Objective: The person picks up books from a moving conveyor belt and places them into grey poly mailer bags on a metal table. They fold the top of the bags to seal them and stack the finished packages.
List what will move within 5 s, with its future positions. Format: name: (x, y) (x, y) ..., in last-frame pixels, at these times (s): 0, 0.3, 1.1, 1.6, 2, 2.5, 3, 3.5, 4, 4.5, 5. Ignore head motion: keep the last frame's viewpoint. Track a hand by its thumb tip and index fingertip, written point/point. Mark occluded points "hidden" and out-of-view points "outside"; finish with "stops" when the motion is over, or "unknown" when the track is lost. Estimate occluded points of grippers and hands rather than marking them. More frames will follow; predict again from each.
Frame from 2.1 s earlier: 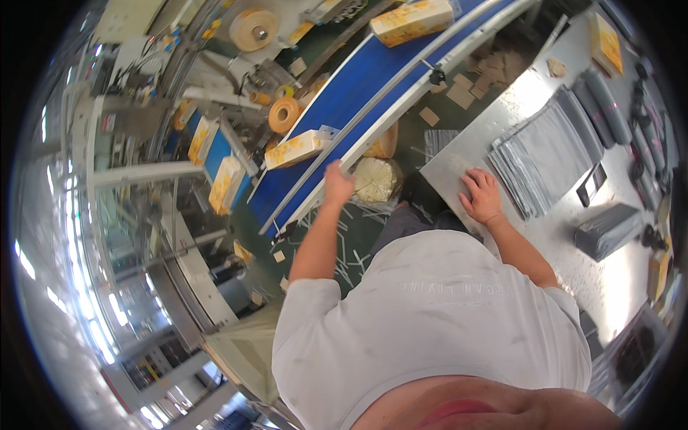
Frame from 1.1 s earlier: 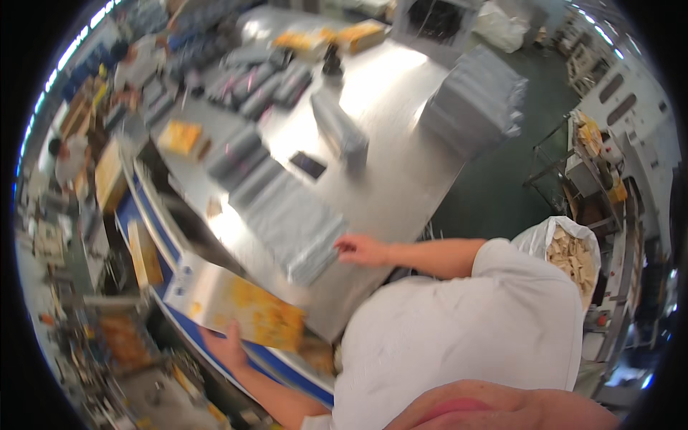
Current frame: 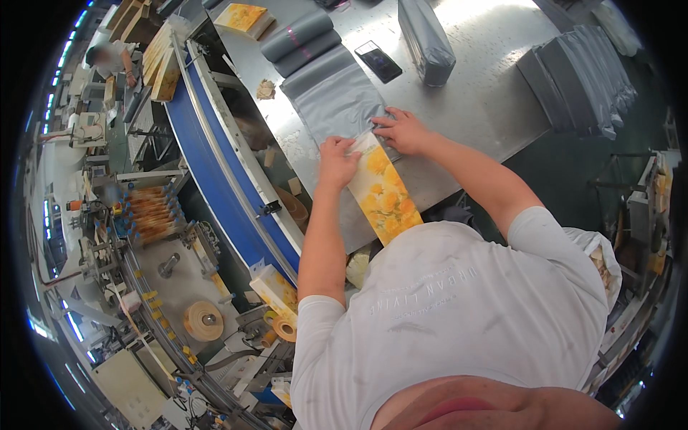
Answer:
grey poly mailer bag: (339, 104) (337, 91) (375, 154) (354, 124) (356, 126) (350, 123) (349, 110) (369, 119) (540, 93) (535, 96) (535, 96)
left hand: (358, 156)/(354, 141) (367, 139)/(349, 124) (378, 219)/(375, 215) (365, 204)/(364, 204) (366, 207)/(366, 205) (355, 194)/(363, 188) (345, 158)/(344, 167) (397, 183)/(380, 160) (258, 231)/(245, 133) (400, 399)/(441, 373) (181, 353)/(152, 334)
right hand: (391, 139)/(378, 127) (394, 137)/(375, 118) (426, 198)/(429, 195) (380, 200)/(375, 191) (409, 209)/(413, 206) (434, 169)/(415, 162) (394, 132)/(395, 136) (404, 142)/(409, 130) (547, 123)/(554, 107) (475, 139)/(472, 120) (412, 147)/(404, 129)

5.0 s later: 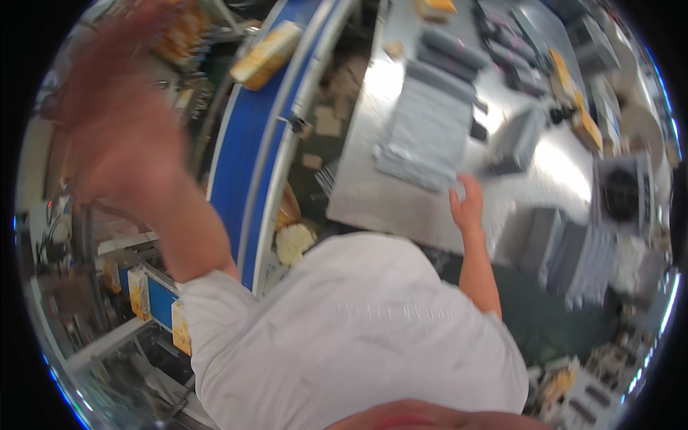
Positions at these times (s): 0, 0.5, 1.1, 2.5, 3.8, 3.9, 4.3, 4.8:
yellow floral pack: (182, 326) (182, 326) (201, 293) (495, 182) (453, 202) (446, 206) stops
grey poly mailer bag: (427, 129) (427, 129) (427, 129) (427, 109) (424, 116) (414, 112) (437, 122) (442, 145)
left hand: (163, 154)/(159, 79) (226, 268)/(209, 260) (224, 298)/(214, 287) (409, 150)/(410, 130) (401, 169)/(396, 152) (394, 156)/(390, 146) (395, 158)/(398, 151) (386, 183)/(384, 182)
right hand: (449, 190)/(457, 174) (428, 173)/(437, 150) (437, 179)/(444, 159) (435, 175)/(435, 161) (446, 173)/(449, 160) (439, 171)/(439, 160) (433, 190)/(433, 187) (427, 216)/(428, 216)

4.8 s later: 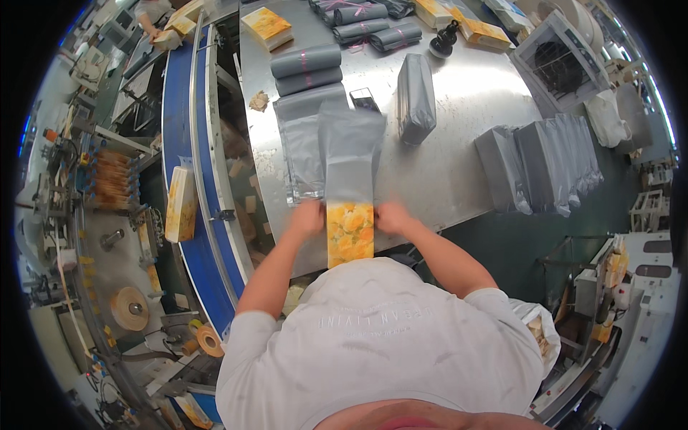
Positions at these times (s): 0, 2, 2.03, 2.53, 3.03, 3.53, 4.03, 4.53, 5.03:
yellow floral pack: hidden hidden hidden hidden hidden hidden (204, 401) (204, 401) (227, 366)
grey poly mailer bag: (350, 153) (327, 174) (327, 174) (321, 163) (320, 150) (409, 172) (498, 162) (490, 173) (490, 173)
left hand: (322, 216)/(321, 215) (317, 254)/(316, 246) (313, 251)/(313, 242) (314, 239)/(318, 232) (296, 196)/(295, 199) (365, 241)/(369, 235) (335, 246)/(336, 242) (227, 322)/(219, 320) (257, 364)/(244, 359)
right hand: (374, 223)/(377, 221) (452, 267)/(454, 265) (457, 265)/(460, 261) (375, 216)/(369, 214) (353, 174)/(361, 169) (446, 207)/(452, 185) (512, 170)/(526, 157) (358, 245)/(343, 229) (360, 238)/(349, 228)

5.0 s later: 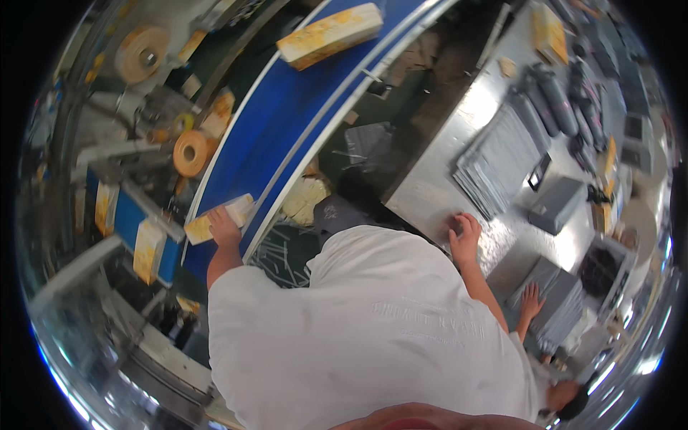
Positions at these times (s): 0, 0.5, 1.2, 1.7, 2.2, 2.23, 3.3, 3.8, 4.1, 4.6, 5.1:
yellow floral pack: (218, 218) (426, 123) (500, 228) (468, 216) (455, 203) (455, 203) hidden hidden hidden hidden hidden
grey poly mailer bag: (500, 159) (500, 159) (516, 144) (512, 141) (513, 145) (512, 145) (493, 173) (510, 175) (510, 174) (508, 180) (500, 173)
thin adhesive backing strip: hidden hidden hidden hidden hidden hidden hidden hidden hidden (462, 223) (467, 248)
left hand: (229, 223)/(221, 208) (297, 92)/(270, 55) (485, 160)/(491, 135) (479, 161)/(471, 151) (474, 154)/(469, 150) (468, 159)/(464, 154) (420, 216)/(416, 208) (432, 215)/(430, 207) (449, 206)/(450, 204) (449, 213)/(450, 211) (438, 208)/(437, 205)
right hand: (453, 232)/(457, 219) (452, 221)/(460, 208) (486, 197)/(492, 184) (483, 205)/(495, 185) (489, 205)/(486, 202) (484, 210)/(481, 207) (443, 209)/(446, 207) (461, 209)/(464, 199) (458, 210)/(461, 202) (459, 236)/(462, 235) (471, 269)/(468, 271)

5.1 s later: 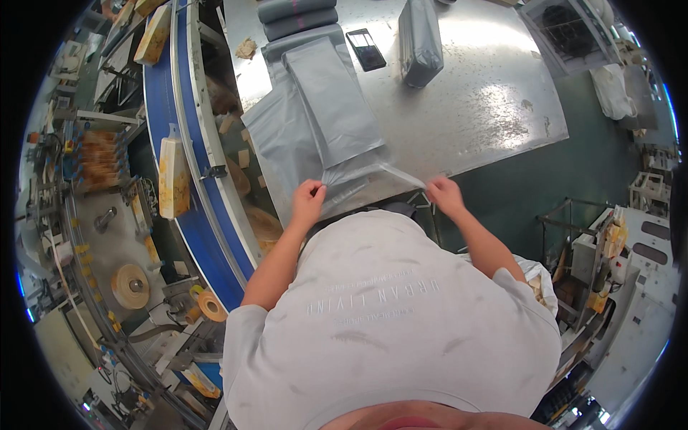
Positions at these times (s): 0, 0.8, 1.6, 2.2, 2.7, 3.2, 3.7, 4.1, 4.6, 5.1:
yellow floral pack: hidden hidden hidden hidden (201, 321) (201, 321) (201, 321) (201, 284) (160, 209) (344, 153)
grey poly mailer bag: (333, 105) (328, 90) (396, 120) (516, 107) (516, 115) stops
grey poly mailer bag: (287, 145) (287, 145) (300, 144) (318, 121) (316, 122) (328, 86) (324, 91) (321, 81) stops
left hand: (325, 188)/(324, 187) (317, 154)/(309, 157) (319, 147)/(305, 123) (341, 126)/(331, 101) (346, 174)/(333, 147) (340, 182)/(325, 158) (275, 217)/(256, 207) (234, 283)/(212, 275) (168, 216)/(140, 213) (316, 126)/(283, 105)
right hand: (426, 184)/(427, 189) (378, 132)/(378, 133) (425, 154)/(428, 139) (501, 117)/(510, 106) (327, 77)/(330, 64) (332, 94)/(323, 66) (301, 111)/(312, 81) (341, 136)/(340, 112) (348, 148)/(342, 127) (355, 150)/(353, 131)

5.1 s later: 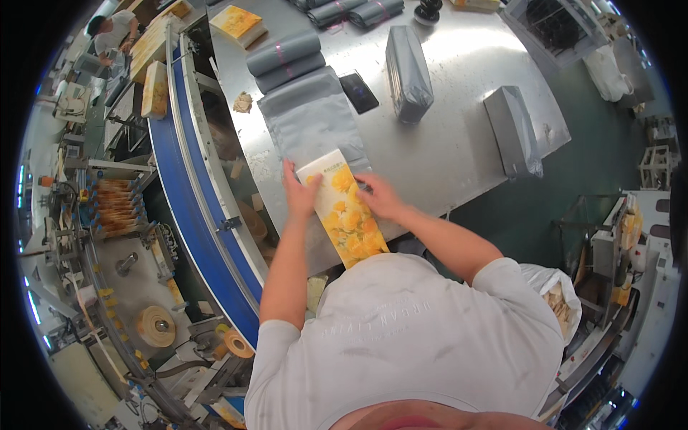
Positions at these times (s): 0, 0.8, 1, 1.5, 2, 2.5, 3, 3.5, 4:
grey poly mailer bag: (314, 124) (315, 126) (303, 123) (338, 185) (327, 154) (328, 154) (327, 156) (325, 157) (332, 162)
left hand: (318, 176)/(284, 159) (325, 183)/(319, 186) (308, 179)/(305, 184) (336, 249)/(336, 247) (328, 237)/(326, 241) (335, 237)/(339, 236) (335, 238)/(335, 240) (341, 232)/(341, 232) (326, 245)/(323, 235)
right hand: (358, 196)/(354, 177) (368, 175)/(356, 157) (360, 162)/(359, 158) (388, 231)/(392, 231) (342, 232)/(335, 219) (357, 242)/(358, 238) (371, 229)/(375, 233) (345, 232)/(348, 228) (487, 264)/(486, 260)

